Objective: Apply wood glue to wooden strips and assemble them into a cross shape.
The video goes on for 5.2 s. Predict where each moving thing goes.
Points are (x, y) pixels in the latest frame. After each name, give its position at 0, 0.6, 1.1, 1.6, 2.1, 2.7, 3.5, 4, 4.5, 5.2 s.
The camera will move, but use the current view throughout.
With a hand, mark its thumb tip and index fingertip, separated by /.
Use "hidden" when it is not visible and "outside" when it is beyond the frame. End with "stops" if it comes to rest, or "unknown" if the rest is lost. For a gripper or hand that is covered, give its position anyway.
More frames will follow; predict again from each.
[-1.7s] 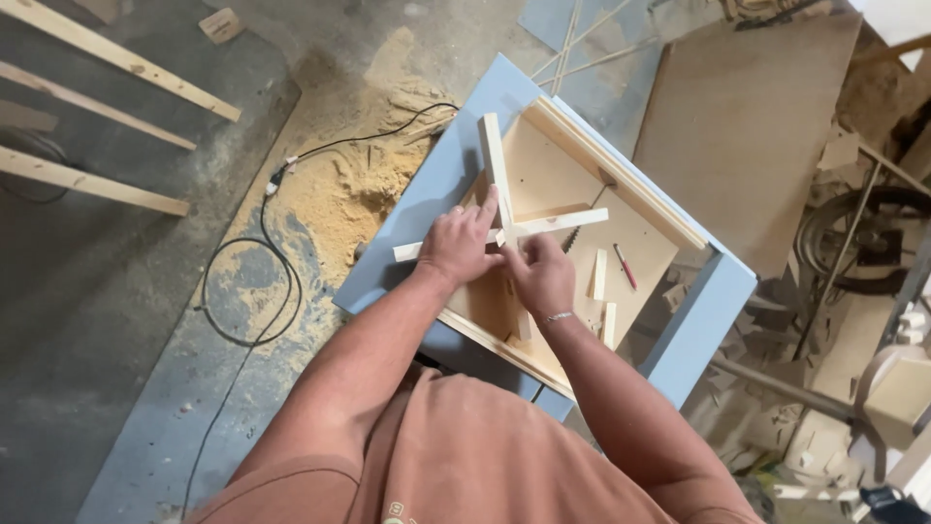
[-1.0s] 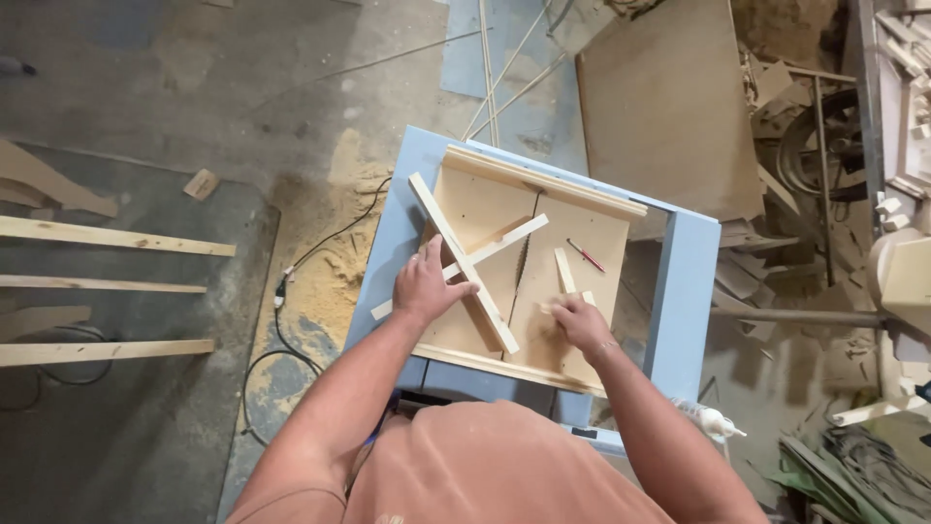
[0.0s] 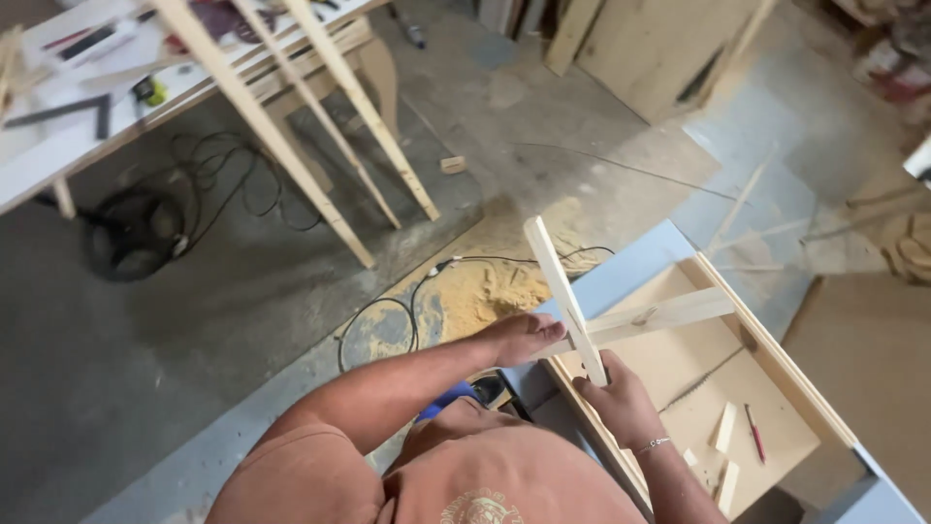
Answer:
wooden cross of two strips: (580, 335) (526, 410) (478, 431) (383, 384) (298, 310) (205, 320) (112, 382) (157, 386) stops
left hand: (567, 328)/(538, 345) (518, 423)/(496, 447) (464, 447)/(454, 473) (339, 447)/(313, 402) (231, 424)/(223, 427) (172, 465)/(181, 475) (164, 430)/(164, 440) (157, 412)/(161, 420) (37, 456)/(55, 459) outside
right hand: (582, 382)/(581, 372) (535, 440)/(551, 444) (491, 464)/(509, 454) (419, 394)/(421, 363) (323, 338)/(351, 315) (234, 335)/(243, 333) (129, 367)/(144, 360) (167, 346)/(172, 349) (117, 328)/(134, 322) outside

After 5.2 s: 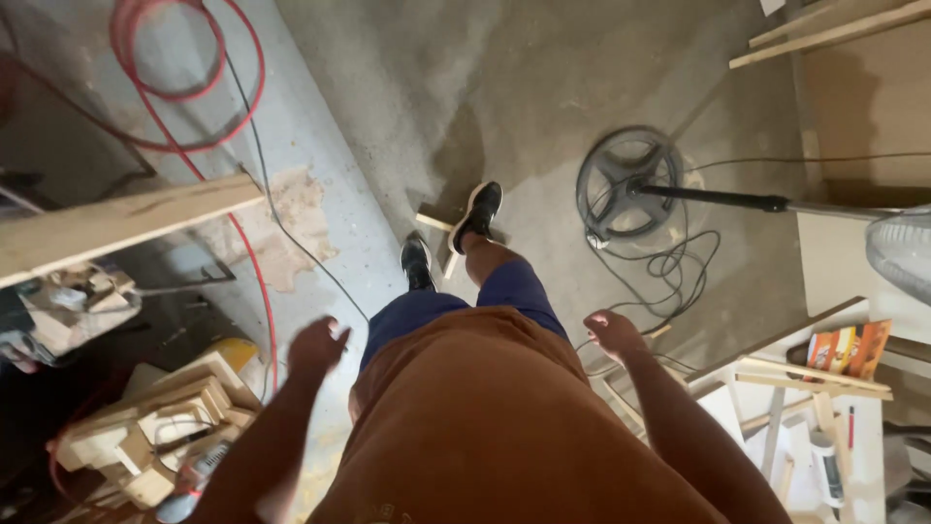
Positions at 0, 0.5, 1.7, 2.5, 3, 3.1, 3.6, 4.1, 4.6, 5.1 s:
wooden cross of two strips: (457, 236) (457, 236) (457, 236) (457, 236) (457, 236) (457, 236) (457, 236) (463, 240) (485, 245) (513, 335)
left hand: (354, 329)/(338, 326) (378, 303)/(363, 303) (333, 328)/(321, 333) (413, 218)/(384, 233) (402, 150)/(381, 140) (380, 141)/(360, 130) (384, 259)/(384, 250) (362, 264)/(364, 251) (362, 277)/(366, 264) (391, 283)/(390, 279)
right hand: (586, 319)/(589, 318) (611, 258)/(611, 261) (631, 289)/(633, 295) (585, 355)/(587, 364) (446, 419)/(449, 417) (440, 404)/(435, 411) (435, 314)/(430, 321) (439, 260)/(443, 266) (467, 273)/(464, 278) (494, 370)/(479, 367)

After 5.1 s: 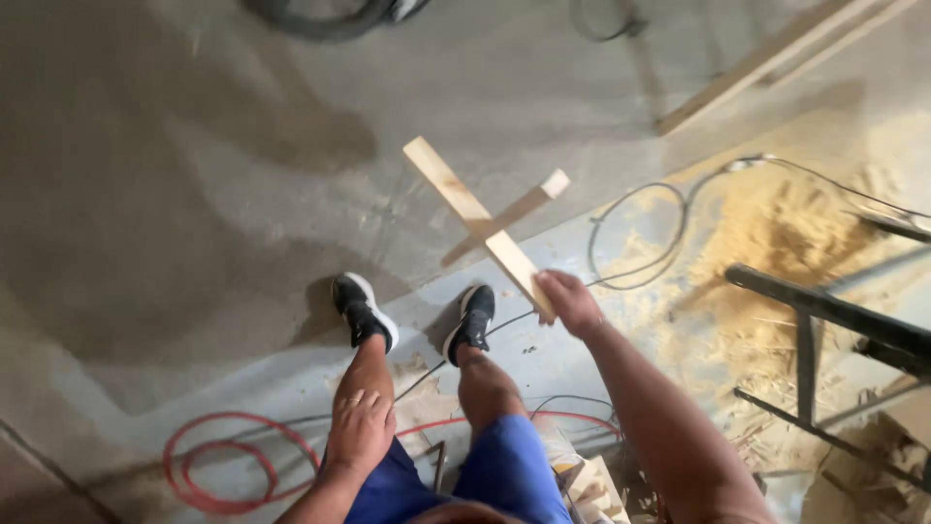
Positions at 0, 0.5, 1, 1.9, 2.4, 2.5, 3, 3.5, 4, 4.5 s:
wooden cross of two strips: (489, 231) (774, 359) outside outside outside outside outside outside outside outside
left hand: (390, 409)/(384, 412) (633, 418)/(587, 406) outside outside outside outside outside outside outside outside
right hand: (539, 274)/(533, 295) (757, 431)/(719, 443) outside outside outside outside outside outside outside outside

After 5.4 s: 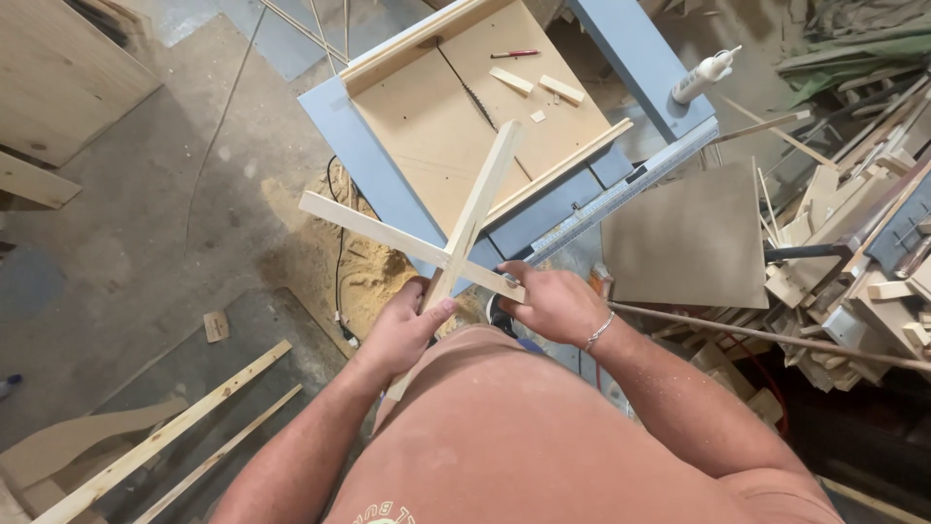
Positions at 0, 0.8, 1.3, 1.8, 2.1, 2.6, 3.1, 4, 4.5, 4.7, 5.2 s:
wooden cross of two strips: (452, 262) (448, 262) (458, 262) (459, 261) (462, 265) (458, 275) (443, 236) (425, 232) (450, 263) (453, 267) (462, 262)
left hand: (454, 298)/(443, 294) (450, 298)/(436, 289) (431, 289)/(418, 257) (435, 290)/(420, 260) (442, 300)/(426, 264) (449, 314)/(429, 279) (436, 274)/(434, 275) (396, 284)/(384, 287) (403, 307)/(396, 285) (412, 296)/(373, 266) (423, 301)/(376, 277)
right hand: (497, 307)/(504, 271) (494, 298)/(499, 279) (488, 288)/(509, 215) (494, 272)/(524, 219) (495, 271)/(522, 226) (500, 281)/(519, 226) (486, 286)/(499, 235) (524, 252)/(510, 223) (503, 268)/(532, 225) (506, 273)/(550, 231) (504, 275)/(551, 235)

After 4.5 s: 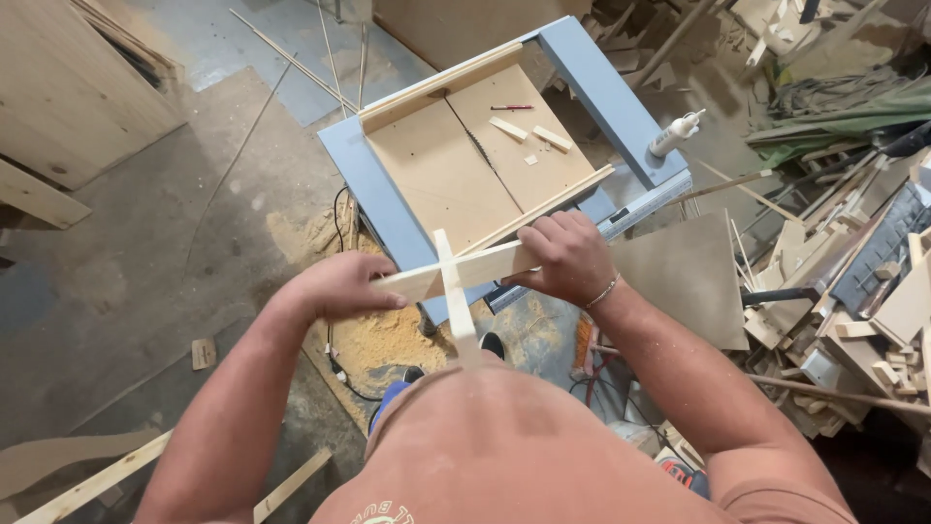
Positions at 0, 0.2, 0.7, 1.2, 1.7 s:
wooden cross of two strips: (449, 269) (453, 273) (461, 270) (480, 260) (531, 261)
left hand: (404, 308)/(398, 289) (412, 299)/(378, 270) (422, 305)/(380, 282) (406, 313)/(388, 272) (535, 364)/(506, 306)
right hand: (498, 276)/(525, 238) (501, 279)/(542, 244) (499, 283)/(542, 249) (524, 273)/(551, 232) (540, 261)/(559, 211)

